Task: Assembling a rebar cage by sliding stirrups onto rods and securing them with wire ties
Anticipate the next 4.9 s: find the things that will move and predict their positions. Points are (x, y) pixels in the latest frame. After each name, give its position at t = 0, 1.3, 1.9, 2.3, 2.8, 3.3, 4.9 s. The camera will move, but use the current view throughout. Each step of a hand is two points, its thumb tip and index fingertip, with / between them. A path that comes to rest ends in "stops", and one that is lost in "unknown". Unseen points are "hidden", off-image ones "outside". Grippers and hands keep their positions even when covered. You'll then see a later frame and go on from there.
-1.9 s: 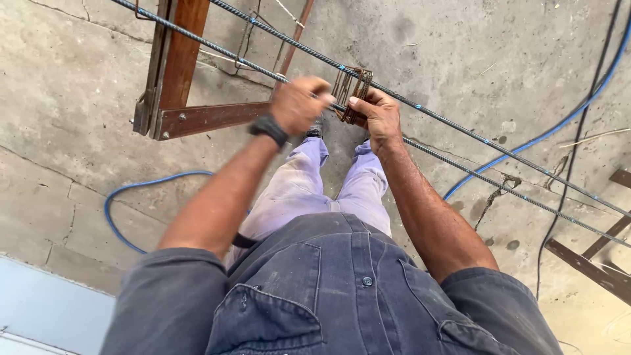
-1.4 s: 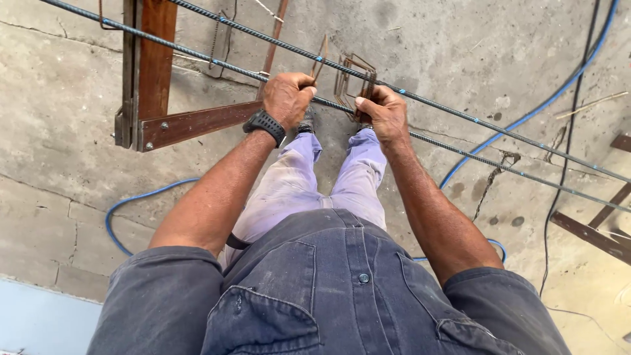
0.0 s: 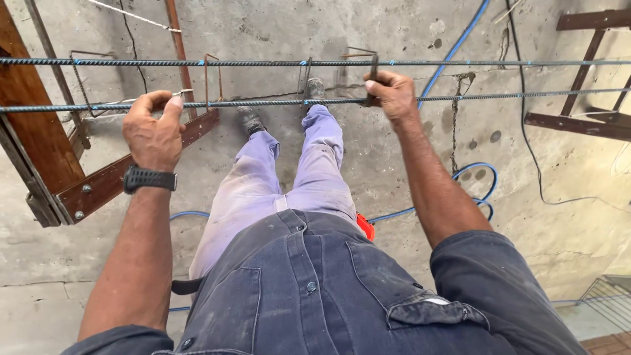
bunch of rusty wire stirrups: (369, 77) (464, 83) (494, 81) (535, 78) hidden hidden hidden
left hand: (177, 99)/(170, 94) (248, 125)/(245, 123) (307, 109)/(302, 107) (326, 106)/(320, 104) (352, 100)/(341, 101) (521, 106)/(502, 111) (617, 146)/(614, 140)
right hand: (364, 84)/(364, 76) (466, 86)/(466, 80) (495, 84)/(497, 79) (524, 84)/(524, 81) (498, 154)/(501, 149) (467, 229)/(462, 230) unknown

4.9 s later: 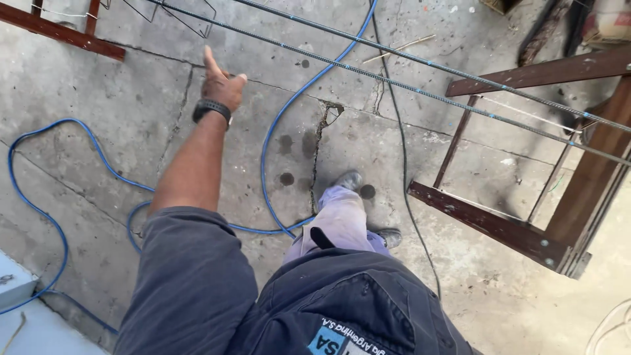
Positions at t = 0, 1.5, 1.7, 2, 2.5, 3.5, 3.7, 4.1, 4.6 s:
left hand: (242, 77)/(206, 47) (457, 132)/(459, 94) (494, 152)/(486, 116) (569, 189)/(566, 143) outside outside outside outside outside

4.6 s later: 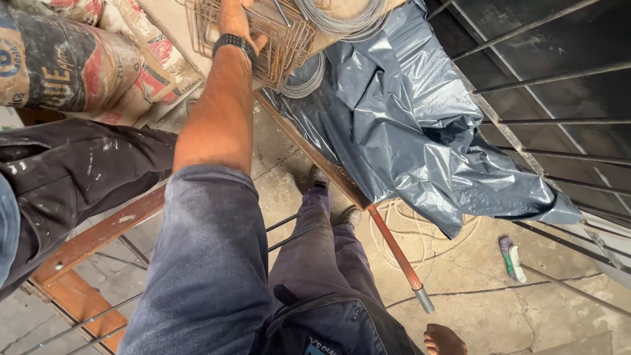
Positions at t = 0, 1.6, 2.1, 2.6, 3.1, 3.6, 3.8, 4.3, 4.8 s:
bundle of rectangular wire stirrups: (242, 35) hidden (313, 261) outside outside outside outside outside outside
rectangular wire stirrup: hidden hidden hidden (263, 307) (238, 322) outside outside outside outside
right hand: (426, 332)/(434, 333) (431, 271)/(423, 269) (374, 206)/(373, 183) (279, 315)/(288, 319) (250, 315)/(252, 322) outside outside outside outside

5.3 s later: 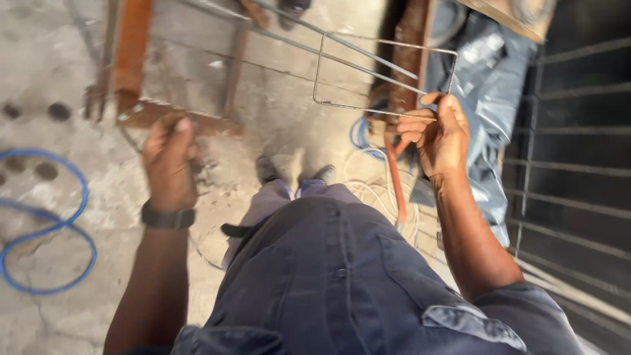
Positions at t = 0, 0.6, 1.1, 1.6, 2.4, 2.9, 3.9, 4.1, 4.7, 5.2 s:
bundle of rectangular wire stirrups: (182, 148) (201, 126) (213, 157) (215, 153) (219, 128) (221, 133) (229, 153) (234, 169) (256, 153) (303, 146)
rectangular wire stirrup: (385, 77) (466, 106) (412, 86) (300, 41) hidden hidden (291, 45) stops
rectangular wire stirrup: hidden hidden hidden hidden (243, 101) (262, 90) (247, 117) (255, 107) (311, 113) (323, 107)
left hand: (188, 122)/(185, 117) (202, 127)/(201, 134) (210, 154)/(215, 159) (225, 156)/(231, 152) (216, 136)/(225, 134) (209, 128)/(216, 130) (224, 137)/(235, 136) (239, 146)/(236, 149) (273, 157)/(258, 155) (316, 130)/(299, 133)
right hand: (449, 98)/(428, 100) (471, 140)/(452, 136) (441, 70)/(418, 61) (318, 23)/(305, 24) (245, 99)/(248, 103) (273, 85)/(279, 90) (249, 135)/(251, 123) (269, 97)/(265, 90) (343, 83)/(324, 97) (319, 168)/(319, 163)

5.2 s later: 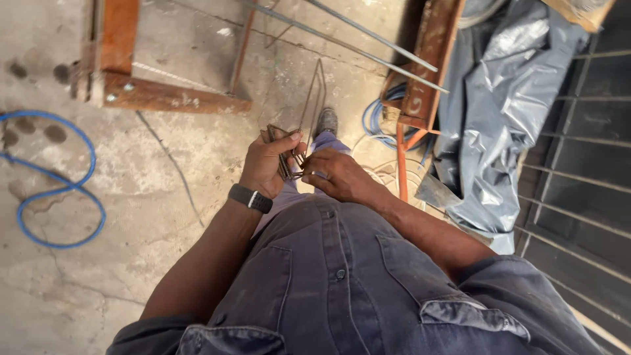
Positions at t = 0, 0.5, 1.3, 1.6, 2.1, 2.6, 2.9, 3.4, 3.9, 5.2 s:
bundle of rectangular wire stirrups: (286, 153) (362, 136) (305, 134) (281, 138) (239, 153) (231, 141) (204, 149) (194, 157) (193, 140) (215, 138)
rectangular wire stirrup: (314, 108) (370, 167) (420, 81) (358, 49) (313, 25) (310, 35) stops
rectangular wire stirrup: hidden hidden hidden hidden hidden hidden (248, 125) (236, 135) (259, 107) (260, 114)
left hand: (302, 136)/(282, 138) (398, 132)/(374, 128) (319, 114)/(310, 120) (278, 131)/(285, 134) (244, 151)/(241, 148) (221, 145)/(231, 144) (197, 151)/(210, 148) (161, 140)/(203, 140) (182, 128)/(198, 125) (209, 130)/(198, 106)
right hand: (301, 179)/(302, 172) (373, 164)/(377, 163) (426, 95)/(432, 97) (382, 54)/(378, 54) (331, 22)/(326, 19) (264, 130)/(267, 130) (271, 128)/(272, 124) (283, 127)/(284, 126) (308, 111)/(310, 110) (313, 129)/(316, 129)

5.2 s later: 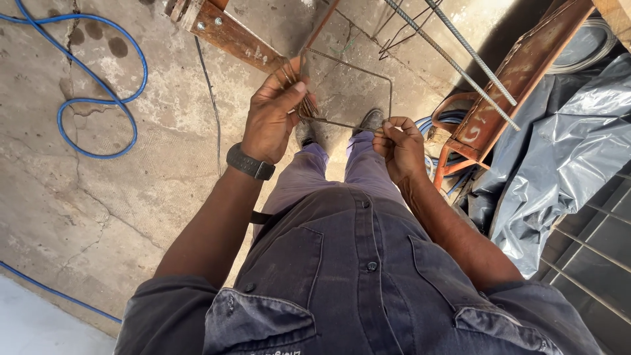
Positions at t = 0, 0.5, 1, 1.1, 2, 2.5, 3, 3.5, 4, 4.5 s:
bundle of rectangular wire stirrups: (304, 99) (316, 92) (315, 102) (315, 102) (322, 120) (351, 116) (343, 115) (332, 104) (326, 102) (310, 99)
rectangular wire stirrup: (347, 91) (344, 81) (365, 91) (370, 96) (494, 163) (532, 133) (497, 91) (449, 49) (440, 53) (440, 53)
left hand: (304, 89)/(300, 63) (291, 75)/(332, 78) (325, 109)/(327, 102) (329, 112)/(330, 106) (327, 104)/(335, 104) (345, 120)/(357, 108) (343, 125)/(351, 108) (333, 116)/(336, 100) (327, 122)/(332, 100) (297, 117)/(310, 92)
right hand: (385, 124)/(389, 124) (373, 122)/(376, 120) (388, 130)/(389, 130) (390, 131)/(400, 129) (491, 184)/(486, 180) (539, 154)/(546, 147) (506, 101)/(515, 96) (450, 58)/(460, 53) (355, 111)/(355, 112) (377, 108)/(380, 107)

